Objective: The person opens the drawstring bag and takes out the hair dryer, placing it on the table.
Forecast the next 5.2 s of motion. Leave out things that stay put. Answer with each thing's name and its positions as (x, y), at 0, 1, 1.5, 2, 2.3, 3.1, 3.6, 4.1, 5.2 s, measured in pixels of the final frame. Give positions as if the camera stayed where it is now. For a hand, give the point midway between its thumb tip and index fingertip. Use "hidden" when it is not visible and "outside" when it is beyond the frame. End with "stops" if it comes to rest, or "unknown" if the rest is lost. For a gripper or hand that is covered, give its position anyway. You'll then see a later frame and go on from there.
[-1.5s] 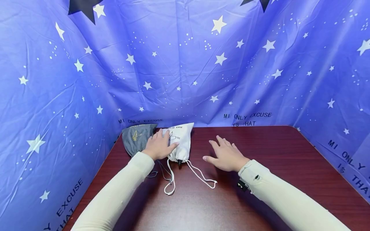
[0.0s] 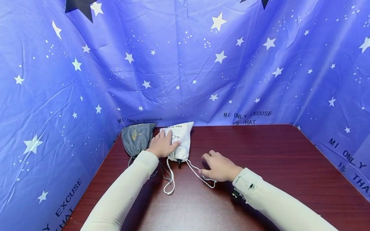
white drawstring bag: (176, 141) (176, 141) (176, 140) (176, 141) (176, 141) (179, 144) (180, 146) (182, 147) (185, 152)
pink hair dryer with black cord: (179, 160) (179, 160) (180, 161) (180, 161) (180, 161) (184, 166) (187, 168) (189, 170) (193, 176)
left hand: (180, 136) (183, 140) (183, 143) (184, 144) (185, 145) (187, 147) (188, 148) (190, 150) (193, 154)
right hand: (207, 168) (205, 176) (204, 178) (204, 177) (203, 176) (200, 170) (197, 165) (197, 162) (200, 166)

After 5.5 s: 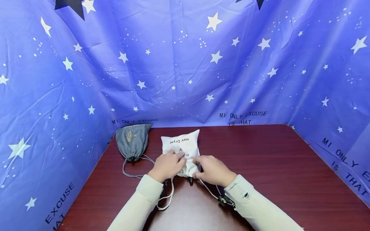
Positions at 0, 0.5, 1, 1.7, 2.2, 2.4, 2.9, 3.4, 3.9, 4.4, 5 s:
white drawstring bag: (182, 153) (185, 156) (190, 159) (196, 163) (198, 166) (198, 166) (198, 165) (198, 165) (199, 164) (199, 161) (199, 157)
pink hair dryer with black cord: (191, 178) (193, 181) (197, 185) (203, 192) (207, 196) (207, 196) (207, 196) (207, 196) (207, 194) (208, 188) (209, 179)
left hand: (190, 156) (192, 158) (195, 159) (200, 165) (201, 171) (199, 174) (195, 189) (202, 193) (202, 187) (203, 181) (204, 170)
right hand: (199, 170) (203, 174) (208, 178) (216, 183) (220, 188) (221, 187) (223, 195) (220, 194) (221, 190) (222, 184) (219, 175)

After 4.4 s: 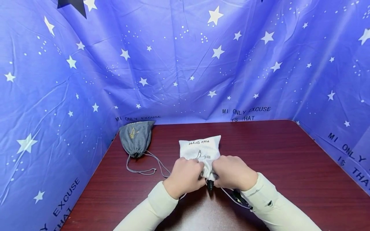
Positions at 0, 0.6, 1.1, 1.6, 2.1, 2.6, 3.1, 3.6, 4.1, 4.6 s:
white drawstring bag: (201, 157) (201, 153) (201, 151) stops
pink hair dryer with black cord: (210, 184) (211, 174) (209, 169) (208, 165) (208, 164) (208, 163) stops
left hand: (205, 176) (206, 166) (204, 162) (201, 159) (199, 160) (198, 160) (197, 160) (197, 160) stops
right hand: (224, 179) (221, 171) (218, 165) (219, 162) (221, 161) (223, 161) (224, 160) stops

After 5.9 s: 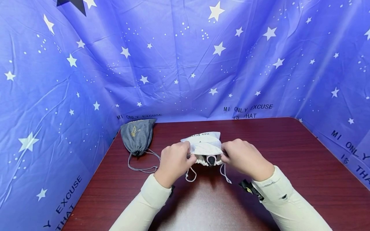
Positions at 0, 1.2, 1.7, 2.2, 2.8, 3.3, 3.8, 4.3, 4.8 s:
pink hair dryer with black cord: (211, 158) (212, 158) (213, 160) (215, 162) (216, 161) (217, 159) (216, 154) (218, 157) (219, 160)
left hand: (192, 157) (191, 156) (191, 156) (190, 156) (190, 156) (190, 157) (190, 154) (193, 160) (198, 170)
right hand: (231, 158) (233, 157) (234, 156) (235, 155) (236, 154) (238, 152) (235, 147) (233, 147) (237, 152)

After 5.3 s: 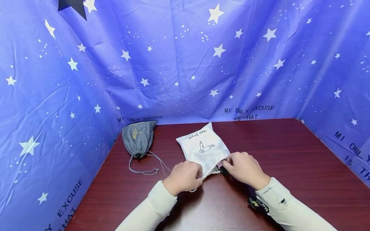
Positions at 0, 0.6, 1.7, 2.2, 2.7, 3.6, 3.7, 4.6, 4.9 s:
pink hair dryer with black cord: (220, 164) (222, 163) (228, 157) (229, 156) hidden hidden hidden (237, 153) (238, 152)
left hand: (203, 179) (197, 150) (190, 140) (189, 142) (194, 143) (192, 144) stops
right hand: (233, 166) (230, 163) (235, 160) (234, 159) (236, 154) (234, 154) (234, 153) (242, 158) (243, 157)

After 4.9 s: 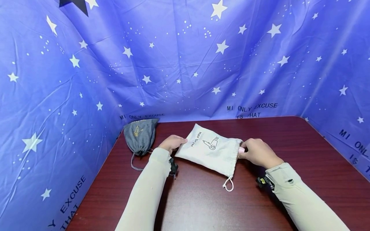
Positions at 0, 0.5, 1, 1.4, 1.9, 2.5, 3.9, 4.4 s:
pink hair dryer with black cord: (241, 150) (243, 149) (244, 150) (246, 150) (247, 150) (248, 150) (250, 150) (251, 151)
right hand: (246, 156) (247, 155) (250, 156) (254, 156) (258, 157) (264, 159) (275, 159) (278, 160)

